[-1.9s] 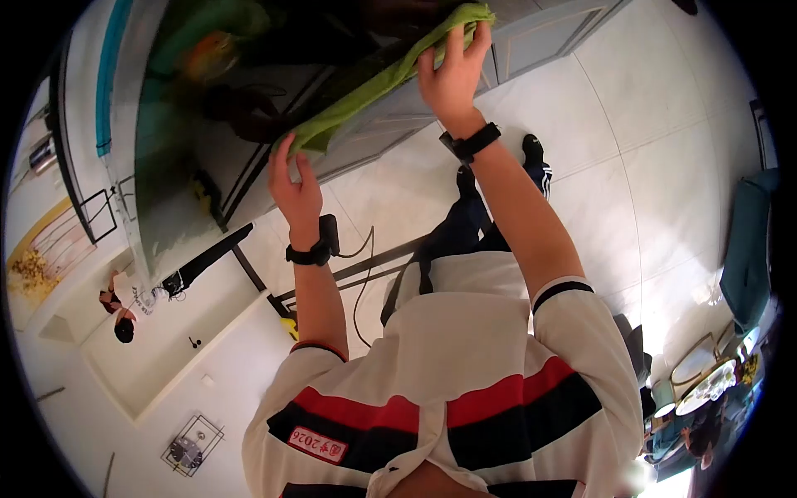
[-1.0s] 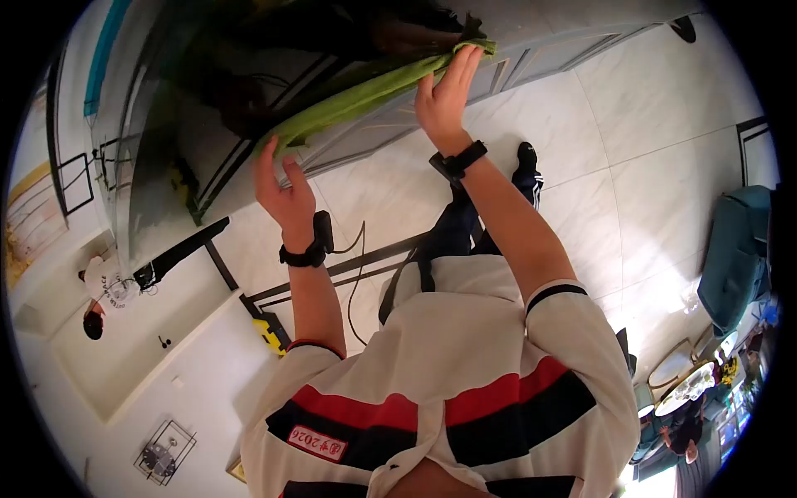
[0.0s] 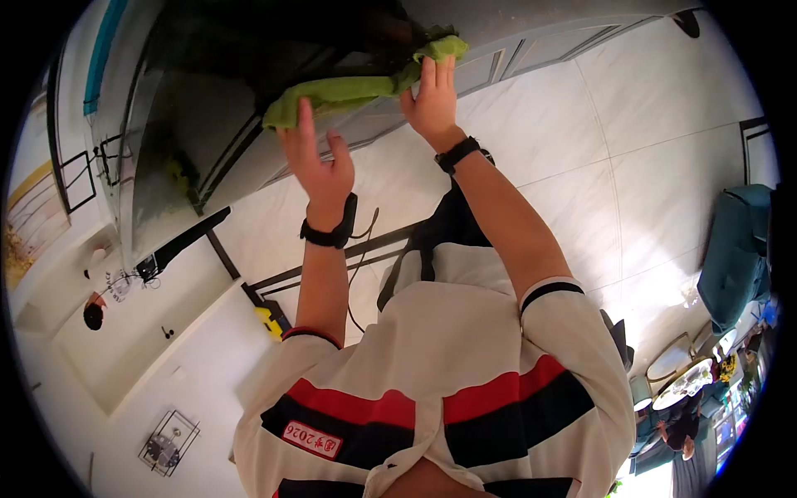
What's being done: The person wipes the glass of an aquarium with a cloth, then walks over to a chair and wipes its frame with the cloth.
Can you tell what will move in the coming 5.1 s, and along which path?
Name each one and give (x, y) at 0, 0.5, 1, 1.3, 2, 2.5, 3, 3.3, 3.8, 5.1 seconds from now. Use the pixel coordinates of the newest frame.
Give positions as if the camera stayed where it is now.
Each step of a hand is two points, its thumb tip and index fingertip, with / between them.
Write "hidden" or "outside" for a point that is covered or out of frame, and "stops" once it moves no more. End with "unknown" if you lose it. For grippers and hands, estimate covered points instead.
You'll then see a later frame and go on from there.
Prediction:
green cloth: (367, 87) (347, 94) (365, 104) (302, 127) (242, 167) (238, 186) (213, 214) (234, 204) (269, 177) (266, 182)
left hand: (327, 132)/(298, 98) (300, 138)/(244, 127) (320, 141)/(302, 111) (248, 185)/(220, 169) (213, 200)/(179, 195) (215, 216)/(195, 207) (186, 231)/(173, 226) (198, 221)/(183, 215) (255, 187)/(254, 172) (245, 192)/(244, 179)
right hand: (402, 90)/(423, 54) (353, 101)/(364, 62) (386, 99)/(415, 68) (343, 105)/(377, 74) (279, 139)/(280, 104) (265, 160)/(256, 139) (239, 186)/(209, 180) (268, 162)/(239, 150) (267, 145)/(247, 137) (284, 146)/(267, 138)

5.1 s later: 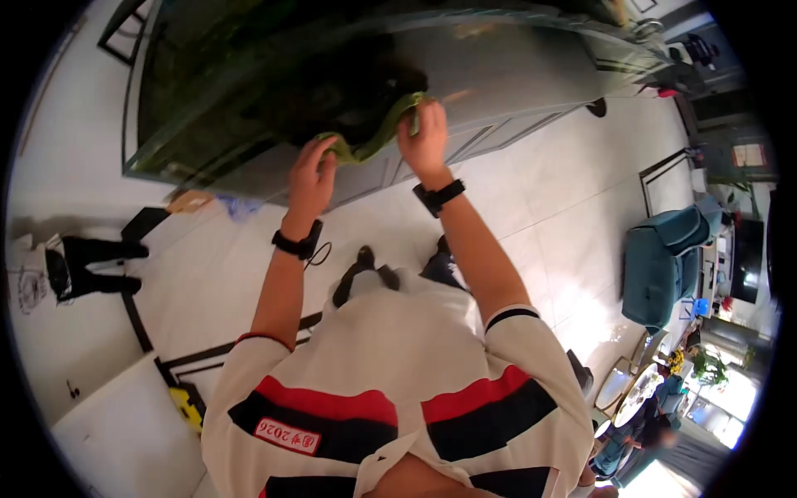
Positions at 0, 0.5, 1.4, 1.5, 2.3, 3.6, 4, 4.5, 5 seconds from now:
green cloth: (371, 144) (482, 102) (621, 99) (630, 93) (658, 97) (697, 120) (700, 123) (703, 115) (698, 106)
left hand: (330, 153)/(336, 140) (428, 99)/(429, 80) (608, 93)/(613, 75) (622, 93)/(627, 75) (655, 101)/(658, 86) (693, 107)/(696, 104) (698, 118)/(701, 114) (701, 112)/(704, 110) (694, 102)/(695, 101)
right hand: (409, 117)/(414, 100) (515, 92)/(531, 71) (632, 116)/(638, 109) (639, 108)/(644, 101) (662, 96)/(666, 96) (704, 133)/(705, 136) (704, 130)/(705, 129) (704, 114)/(705, 112) (699, 99)/(699, 96)

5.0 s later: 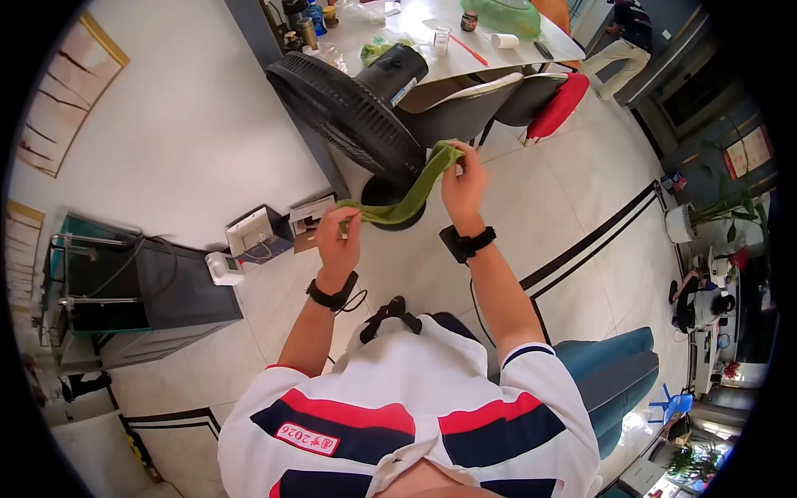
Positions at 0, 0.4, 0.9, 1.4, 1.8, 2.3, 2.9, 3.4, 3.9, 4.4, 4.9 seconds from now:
green cloth: (407, 205) (431, 189) (541, 167) (531, 107) (513, 85) (507, 80) (505, 80) (475, 89) (491, 80) (482, 87) (468, 98)
left hand: (356, 215)/(352, 211) (406, 210)/(410, 204) (511, 168)/(517, 148) (501, 109)/(489, 84) (495, 99)/(474, 83) (516, 86)/(501, 74) (510, 77)/(499, 75) (457, 93)/(450, 96) (487, 83)/(482, 86) (485, 97)/(475, 88) (476, 107)/(466, 104)
right hand: (449, 154)/(450, 143) (443, 147)/(440, 137) (557, 130)/(554, 120) (566, 116)/(565, 107) (549, 80)/(547, 76) (511, 70)/(509, 65) (504, 74)/(502, 77) (488, 85)/(486, 80) (500, 81)/(496, 72) (491, 89)/(482, 77) (476, 100)/(461, 84)

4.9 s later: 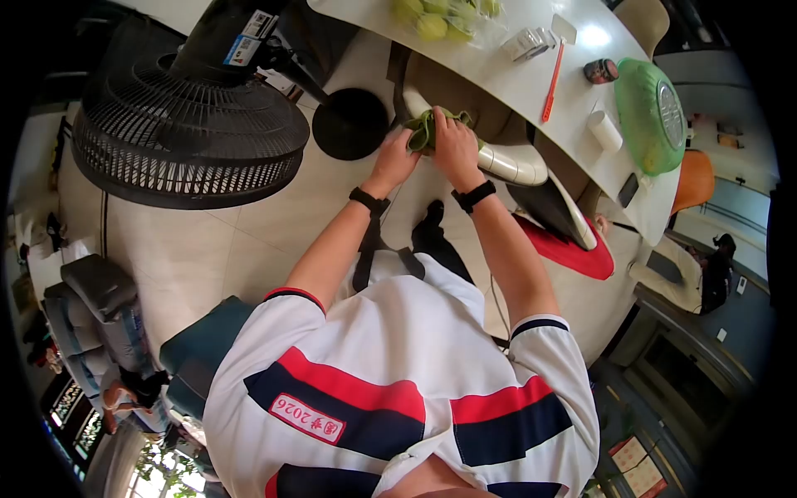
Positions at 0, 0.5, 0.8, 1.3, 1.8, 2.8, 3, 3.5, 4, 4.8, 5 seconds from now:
green cloth: (426, 129) (456, 147) (490, 170) (474, 162) (418, 131) (505, 168) (493, 170) (423, 133) (444, 134) (488, 161) (478, 158)
left hand: (422, 149)/(417, 133) (444, 150)/(434, 130) (466, 165)/(450, 139) (448, 168)/(443, 153) (406, 145)/(405, 134) (478, 163)/(478, 150) (470, 166)/(469, 154) (404, 150)/(400, 137) (425, 148)/(429, 129) (467, 172)/(478, 154) (454, 164)/(462, 144)
right hand: (435, 142)/(438, 108) (466, 167)/(467, 127) (502, 187)/(510, 152) (469, 177)/(485, 140) (425, 140)/(421, 106) (499, 182)/(518, 155) (493, 170)/(506, 151) (425, 143)/(435, 109) (445, 155)/(458, 120) (491, 174)/(505, 154) (480, 172)/(493, 145)

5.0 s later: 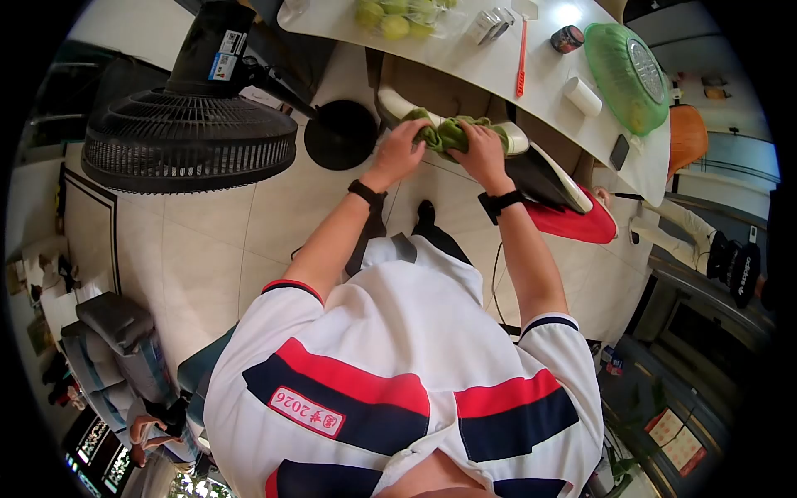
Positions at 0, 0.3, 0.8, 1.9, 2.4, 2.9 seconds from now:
green cloth: (448, 134) (412, 125) (442, 128) (422, 121) (433, 127) (473, 140)
left hand: (425, 143)/(428, 123) (390, 134)/(386, 112) (417, 139)/(420, 116) (404, 127)/(403, 104) (401, 140)/(400, 130) (432, 148)/(429, 139)
right hand: (454, 148)/(462, 121) (420, 143)/(414, 111) (459, 135)/(470, 122) (429, 138)/(434, 109) (436, 144)/(435, 126) (491, 145)/(495, 131)

